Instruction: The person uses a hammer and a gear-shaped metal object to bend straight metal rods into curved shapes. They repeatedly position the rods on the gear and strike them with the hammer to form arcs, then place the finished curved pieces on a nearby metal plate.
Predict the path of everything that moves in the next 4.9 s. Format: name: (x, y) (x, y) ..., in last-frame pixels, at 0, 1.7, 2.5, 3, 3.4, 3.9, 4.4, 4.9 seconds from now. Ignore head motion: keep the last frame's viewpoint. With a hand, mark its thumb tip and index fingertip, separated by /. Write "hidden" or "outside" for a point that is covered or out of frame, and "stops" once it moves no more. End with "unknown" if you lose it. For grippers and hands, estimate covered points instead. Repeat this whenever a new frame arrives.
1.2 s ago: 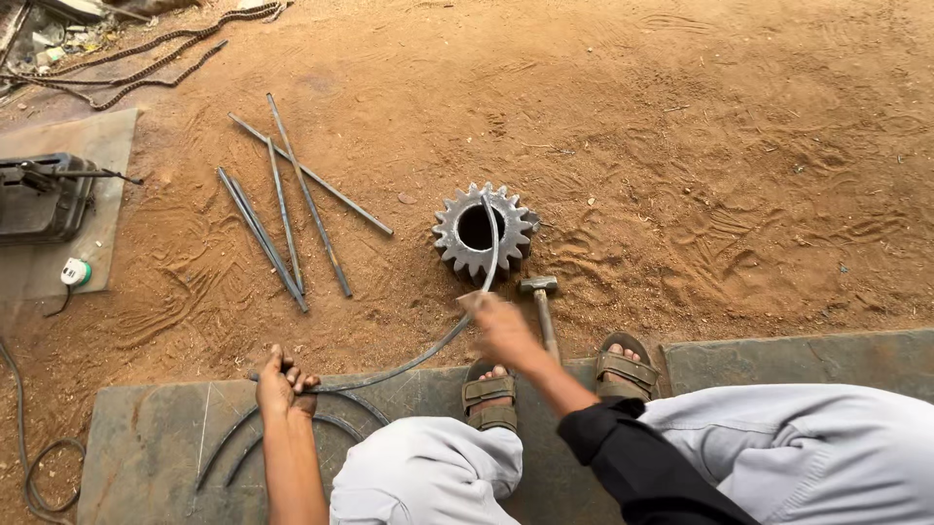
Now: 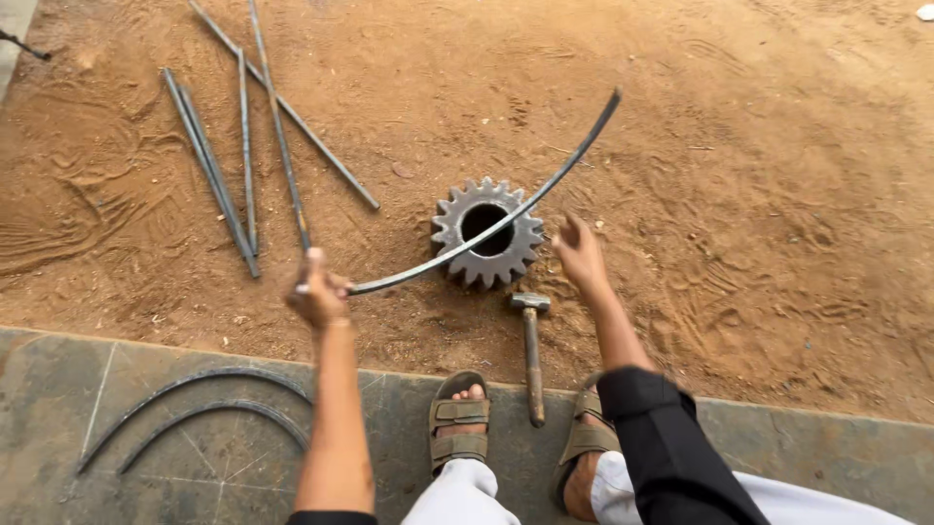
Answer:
curved metal rod: (489, 233) (469, 240) (454, 243) (427, 255) (411, 261) (390, 268) (368, 271) (352, 272)
hammer with wooden handle: (531, 347) (526, 254) (515, 257) (778, 207) (547, 225) (588, 222) (685, 141) (578, 217)
left hand: (313, 250)/(321, 268) (352, 303)/(368, 314) (321, 294)/(334, 313) (304, 279)/(309, 306) (300, 271)/(306, 297) (280, 265)/(287, 290) (281, 245)/(280, 273) (274, 220)/(274, 251)
right hand: (556, 244)/(570, 217) (530, 290)/(540, 290) (524, 293)/(533, 290) (580, 251)/(594, 247) (532, 297)/(539, 301) (535, 269)/(543, 263) (576, 248)/(582, 246) (545, 294)/(554, 287)

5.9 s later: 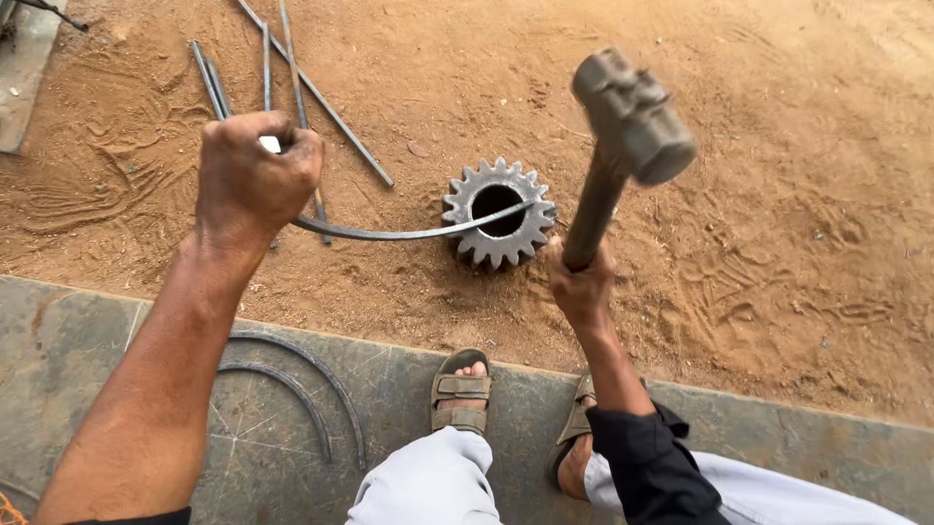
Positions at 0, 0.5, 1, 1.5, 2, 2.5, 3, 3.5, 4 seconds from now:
curved metal rod: (355, 233) (354, 231) (432, 278) (445, 313) (402, 222) (475, 276) (475, 232) (489, 229) (498, 225)
hammer with wooden handle: (606, 178) (528, 227) (562, 303) (568, 331) (568, 331) (568, 331) (569, 330) (570, 319) (570, 321)
left hand: (291, 133)/(294, 155) (301, 117)/(307, 133) (250, 218)/(259, 235) (277, 290)/(281, 311) (288, 279)/(301, 311) (266, 266)/(280, 289) (360, 218)/(381, 246) (365, 235)/(382, 257) (409, 262)/(419, 278)
right hand: (555, 254)/(564, 250) (542, 292)/(552, 285) (535, 351)/(538, 362) (501, 331)/(501, 291) (413, 266)/(413, 256) (548, 201)/(542, 186) (565, 303)/(582, 287) (551, 347)/(568, 342) (557, 324)/(546, 342)

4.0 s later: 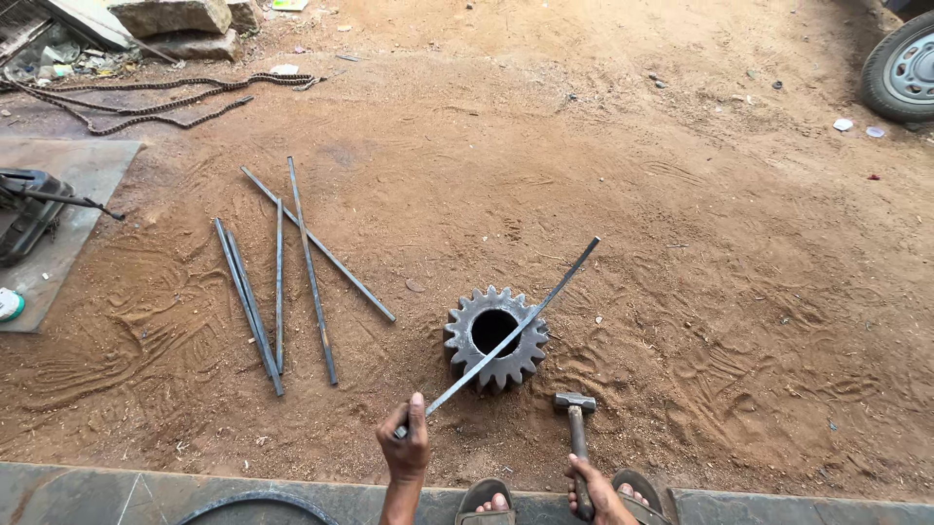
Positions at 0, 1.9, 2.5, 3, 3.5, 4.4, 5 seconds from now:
curved metal rod: (493, 353) (510, 324) (513, 337) (524, 332) (535, 328) (481, 336) (483, 331)
hammer with wooden handle: (578, 440) (576, 431) (576, 431) (576, 431) (576, 431) (563, 430) (557, 415)
left hand: (413, 399)/(424, 415) (403, 375)/(399, 391) (493, 358)/(498, 359) unknown

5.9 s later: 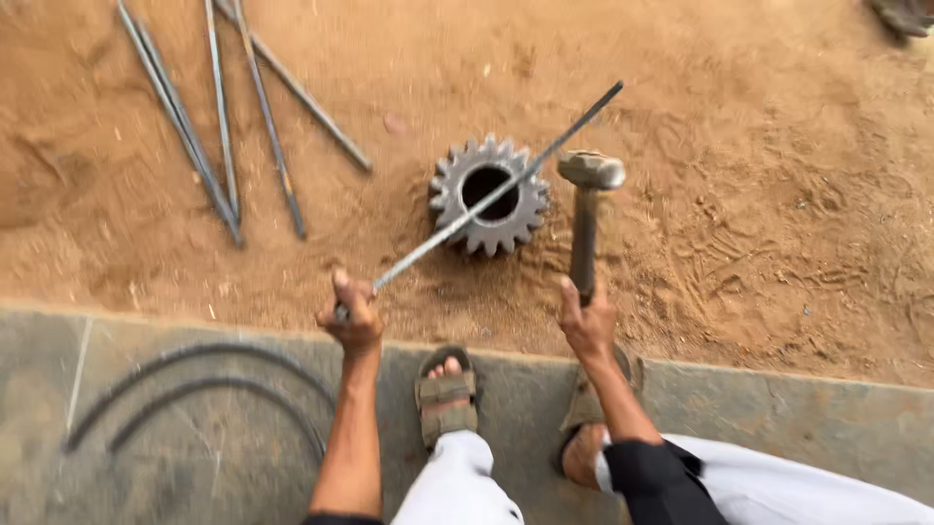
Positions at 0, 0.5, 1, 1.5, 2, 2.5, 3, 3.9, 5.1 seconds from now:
curved metal rod: (482, 206) (467, 215) (443, 232) (425, 235) (411, 244) (385, 254) (384, 252) (401, 285) (453, 305)
hammer with wooden handle: (585, 226) (515, 229) (683, 172) (572, 181) (525, 230) (596, 193) (583, 166) (547, 313) hidden
left hand: (339, 276)/(366, 291) (309, 269)/(343, 290) (284, 260)/(315, 291) (284, 237)/(301, 282) (274, 205)/(278, 262) (277, 174)/(273, 243) (301, 134)/(296, 206) (358, 129)/(366, 175) (463, 131)/(455, 194)
right hand: (563, 286)/(576, 273) (519, 271)/(536, 274) (577, 225)/(581, 228) (551, 258)/(561, 255) (523, 281)/(534, 272) (540, 244)/(543, 243) (554, 250)/(570, 248) (519, 356)/(524, 349) unknown

